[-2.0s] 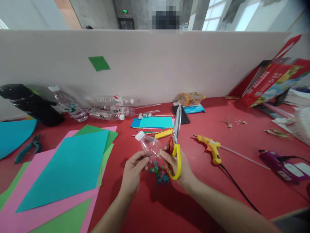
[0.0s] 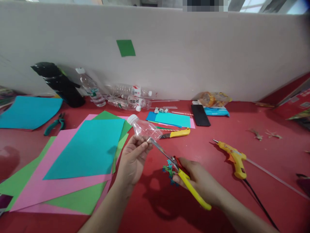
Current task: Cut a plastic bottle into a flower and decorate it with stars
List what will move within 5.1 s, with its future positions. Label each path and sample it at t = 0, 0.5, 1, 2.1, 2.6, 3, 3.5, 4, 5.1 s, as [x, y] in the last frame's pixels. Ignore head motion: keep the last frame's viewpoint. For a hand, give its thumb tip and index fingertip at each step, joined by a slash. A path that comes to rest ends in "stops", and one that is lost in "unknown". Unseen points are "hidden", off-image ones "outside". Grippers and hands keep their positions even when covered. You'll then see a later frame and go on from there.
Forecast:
clear plastic bottle top with white cap: [144, 129] [143, 129] [144, 130] [148, 131] [149, 131] [148, 132] [149, 132] [153, 134] [155, 135]
yellow-handled scissors: [179, 171] [180, 172] [180, 171] [180, 168] [180, 167] [178, 168] [178, 168] [179, 170] [183, 165]
left hand: [147, 142]/[140, 140] [147, 142]/[141, 140] [148, 142]/[141, 141] [153, 145]/[149, 143] [147, 142]/[147, 141] [144, 140]/[143, 141] [145, 140]/[145, 142] [149, 142]/[149, 144] [151, 141]/[150, 144]
right hand: [171, 177]/[178, 176] [172, 177]/[179, 177] [171, 175]/[180, 179] [172, 173]/[182, 178] [172, 173]/[181, 176] [170, 175]/[179, 178] [170, 173]/[180, 180] [169, 174]/[181, 180] [179, 169]/[186, 181]

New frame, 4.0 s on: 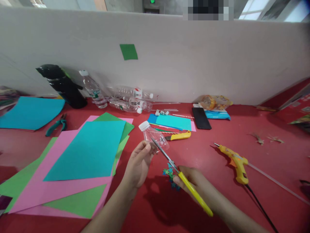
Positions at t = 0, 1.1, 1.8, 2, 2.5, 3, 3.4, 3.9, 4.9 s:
clear plastic bottle top with white cap: [154, 137] [157, 138] [155, 139] [155, 139] [158, 140] [157, 140] [159, 141] [158, 141] [161, 141]
yellow-handled scissors: [180, 173] [185, 169] [179, 173] [179, 173] [179, 172] [179, 173] [180, 171] [180, 170] [183, 164]
left hand: [150, 145]/[151, 147] [152, 144]/[152, 147] [150, 144]/[149, 145] [150, 144]/[148, 146] [152, 144]/[151, 147] [151, 144]/[151, 148] [154, 146]/[153, 150] [154, 146]/[153, 150] [160, 152]/[158, 151]
right hand: [170, 178]/[182, 184] [180, 173]/[187, 186] [171, 178]/[181, 187] [172, 177]/[182, 187] [171, 175]/[182, 183] [170, 178]/[181, 186] [172, 174]/[183, 184] [172, 174]/[182, 183] [179, 168]/[182, 180]

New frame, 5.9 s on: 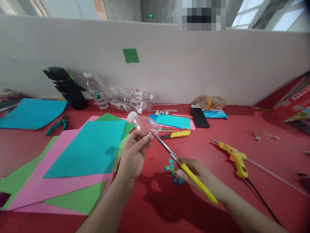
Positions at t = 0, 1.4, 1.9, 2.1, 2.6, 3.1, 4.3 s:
clear plastic bottle top with white cap: [144, 124] [145, 125] [145, 124] [145, 124] [149, 126] [151, 127] [154, 129]
left hand: [148, 137]/[143, 135] [148, 137]/[143, 135] [149, 137]/[144, 135] [148, 137]/[144, 135] [152, 139]/[148, 138] [155, 141]/[151, 139] [151, 137]/[153, 140]

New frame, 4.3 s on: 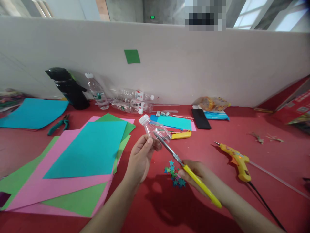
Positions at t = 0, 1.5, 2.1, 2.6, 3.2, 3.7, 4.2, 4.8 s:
clear plastic bottle top with white cap: [155, 131] [160, 134] [162, 136] [161, 136] [161, 135] [143, 126] [143, 126] [146, 126]
yellow-handled scissors: [185, 166] [187, 166] [187, 164] [186, 164] [185, 163] [182, 169] [182, 169] [180, 171]
left hand: [151, 138]/[154, 142] [158, 142]/[160, 148] [161, 144]/[163, 151] [161, 144]/[163, 151] [162, 145]/[162, 149] [146, 137]/[142, 135] [148, 138]/[145, 137] [148, 139]/[145, 136]
right hand: [176, 171]/[187, 179] [179, 169]/[190, 178] [180, 167]/[188, 179] [178, 168]/[189, 179] [178, 166]/[188, 177] [174, 177]/[182, 181] [174, 175]/[182, 181] [172, 177]/[184, 178]

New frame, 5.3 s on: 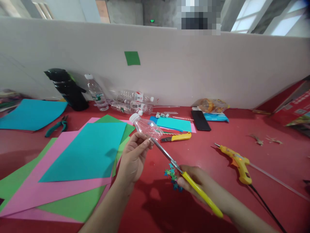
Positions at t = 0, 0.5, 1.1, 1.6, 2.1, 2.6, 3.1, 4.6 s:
clear plastic bottle top with white cap: [146, 127] [146, 127] [148, 129] [151, 130] [154, 131] [153, 131] [156, 133] [161, 136]
left hand: [149, 140]/[145, 138] [149, 140]/[146, 138] [150, 141]/[147, 139] [154, 143]/[151, 141] [156, 144]/[154, 143] [148, 139]/[152, 142] [153, 140]/[155, 144] [160, 145]/[162, 151]
right hand: [175, 178]/[181, 184] [173, 177]/[184, 185] [174, 177]/[183, 185] [174, 174]/[183, 184] [174, 173]/[185, 181] [176, 175]/[188, 181] [176, 173]/[187, 183] [177, 171]/[186, 182]

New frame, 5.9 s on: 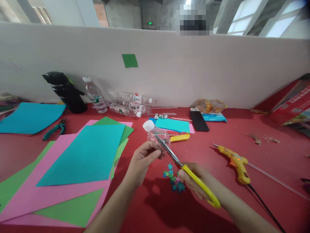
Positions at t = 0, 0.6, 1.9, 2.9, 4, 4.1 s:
clear plastic bottle top with white cap: [158, 137] [141, 132] [139, 129] [140, 129] [145, 131] [145, 131]
yellow-handled scissors: [183, 166] [181, 170] stops
left hand: [160, 150]/[160, 151] [146, 141]/[141, 138] [147, 142]/[141, 137] [146, 142]/[142, 137] [151, 144]/[147, 139] [151, 144]/[146, 139]
right hand: [176, 170]/[184, 183] [175, 176]/[183, 187] stops

